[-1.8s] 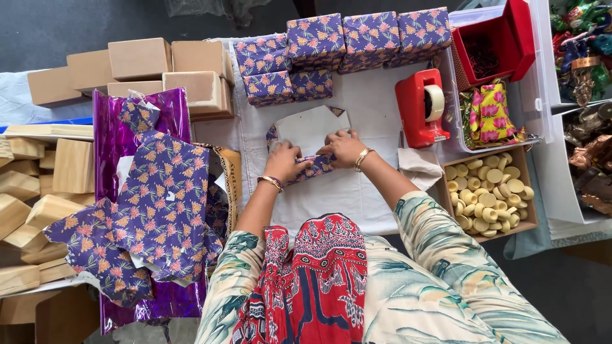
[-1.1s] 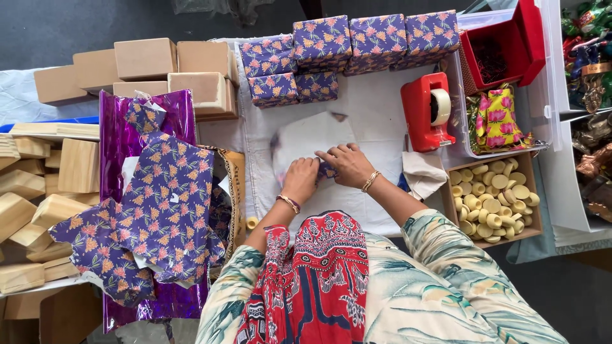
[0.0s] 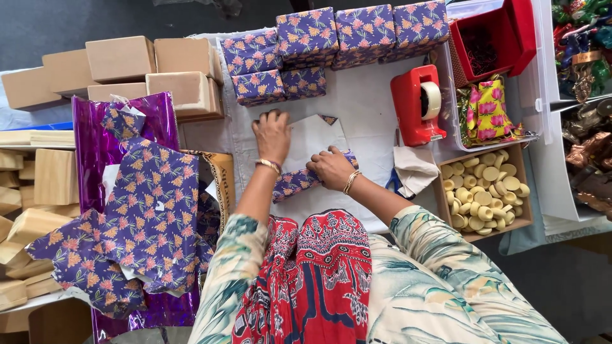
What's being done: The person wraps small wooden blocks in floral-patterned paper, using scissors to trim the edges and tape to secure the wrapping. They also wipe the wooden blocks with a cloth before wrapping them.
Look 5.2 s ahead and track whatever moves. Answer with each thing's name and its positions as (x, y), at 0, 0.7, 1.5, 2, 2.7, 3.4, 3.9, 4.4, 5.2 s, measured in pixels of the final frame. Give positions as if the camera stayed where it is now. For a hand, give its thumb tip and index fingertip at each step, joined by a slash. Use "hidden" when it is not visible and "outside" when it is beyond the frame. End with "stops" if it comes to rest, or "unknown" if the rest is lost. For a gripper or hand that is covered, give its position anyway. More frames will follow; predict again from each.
small block in purple floral wrapping paper: (308, 176) (309, 165) (298, 167) (308, 161) (308, 161) (310, 161) (305, 161) stops
left hand: (292, 127)/(287, 122) (302, 182)/(301, 167) (273, 151)/(258, 144) (305, 176)/(302, 161) (305, 175)/(303, 159) (305, 178)/(301, 159) (303, 172)/(303, 156) (298, 149)/(302, 139) (299, 171)/(301, 163)
right hand: (320, 183)/(309, 168) (320, 177)/(309, 159) (309, 155)/(309, 146) (332, 142)/(327, 133) (330, 133)/(326, 124) (338, 146)/(333, 142) (319, 170)/(304, 145) (311, 168)/(305, 157) (312, 167)/(307, 154)

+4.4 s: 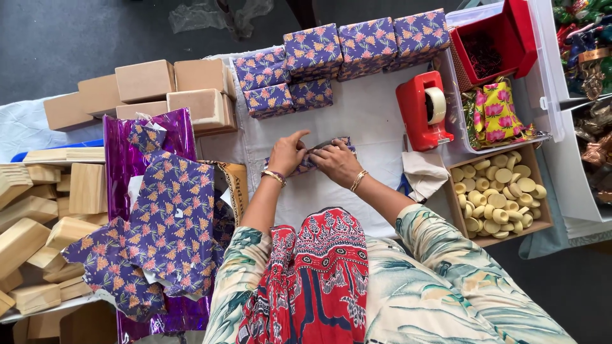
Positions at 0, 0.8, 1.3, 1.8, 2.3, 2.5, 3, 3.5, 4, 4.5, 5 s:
small block in purple floral wrapping paper: (309, 160) (311, 158) (308, 159) (307, 161) (307, 161) (311, 158) (314, 158) (314, 159) (314, 158) (312, 154) (331, 149)
left hand: (305, 148)/(308, 138) (307, 169)/(308, 161) (288, 161)/(291, 155) (267, 150)/(259, 149) (272, 162)/(263, 151) (311, 170)/(309, 148) (307, 166)/(312, 151) (306, 166)/(311, 150) (305, 165)/(311, 148) (307, 165)/(312, 148) (337, 179)/(308, 140)
right hand: (318, 166)/(312, 156) (318, 165)/(314, 152) (319, 164)/(315, 154) (320, 164)/(315, 155) (320, 165)/(316, 156) (319, 165)/(316, 156) (336, 144)/(334, 133) (336, 148)/(334, 143) (333, 164)/(322, 138) (322, 162)/(314, 143) (321, 159)/(341, 140)

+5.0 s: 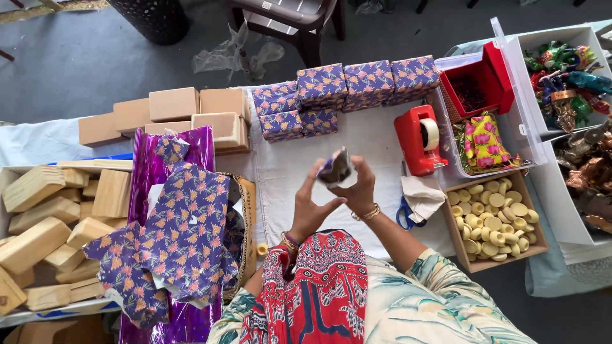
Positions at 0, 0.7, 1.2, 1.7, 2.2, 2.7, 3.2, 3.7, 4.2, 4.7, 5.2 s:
small block in purple floral wrapping paper: (337, 170) (317, 170) (310, 169) (316, 165) (318, 172) (322, 167) (323, 166) (334, 164) (333, 178) (331, 186) (332, 176)
left hand: (342, 197)/(316, 160) (318, 173)/(322, 159) (280, 143)/(271, 125) (315, 168)/(321, 163) (313, 163)/(318, 162) (319, 158)/(313, 134) (317, 147)/(314, 122) (323, 157)/(335, 145) (321, 152)/(330, 149) (312, 150)/(308, 142) (323, 153)/(328, 146)
right hand: (327, 180)/(346, 162) (320, 190)/(340, 172) (320, 193)/(335, 174) (317, 195)/(335, 167) (321, 206)/(327, 169) (330, 197)/(333, 161) (332, 199)/(332, 165) (330, 200)/(347, 164) (328, 209)/(342, 156) (333, 215)/(328, 168) (335, 200)/(333, 161)

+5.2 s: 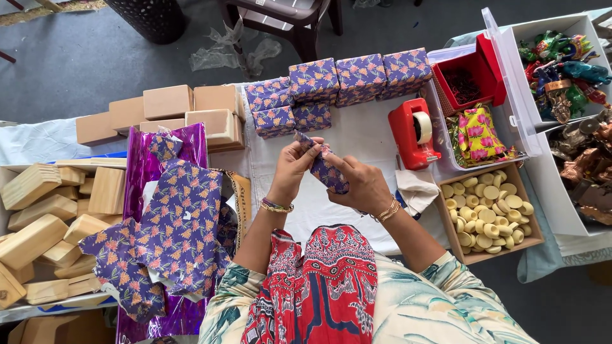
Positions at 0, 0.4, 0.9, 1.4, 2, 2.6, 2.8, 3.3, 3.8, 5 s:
small block in purple floral wrapping paper: (326, 170) (328, 172) (335, 175) (333, 183) (335, 184) (353, 193) (353, 197) (349, 202) (347, 194) (391, 153)
left hand: (316, 147)/(322, 140) (323, 154)/(326, 149) (321, 157)/(329, 145) (323, 158)/(325, 156) (322, 154)/(323, 155) (339, 187)/(349, 169) (346, 196)/(355, 182) (351, 217)/(359, 208) (339, 184)/(339, 159) (320, 195)/(328, 172)
right hand: (330, 193)/(326, 154) (330, 189)/(330, 150) (325, 192)/(335, 159) (322, 198)/(332, 153) (328, 204)/(327, 161) (340, 203)/(349, 152) (346, 203)/(351, 156) (350, 208)/(348, 186) (344, 199)/(353, 179) (371, 193)/(368, 200)

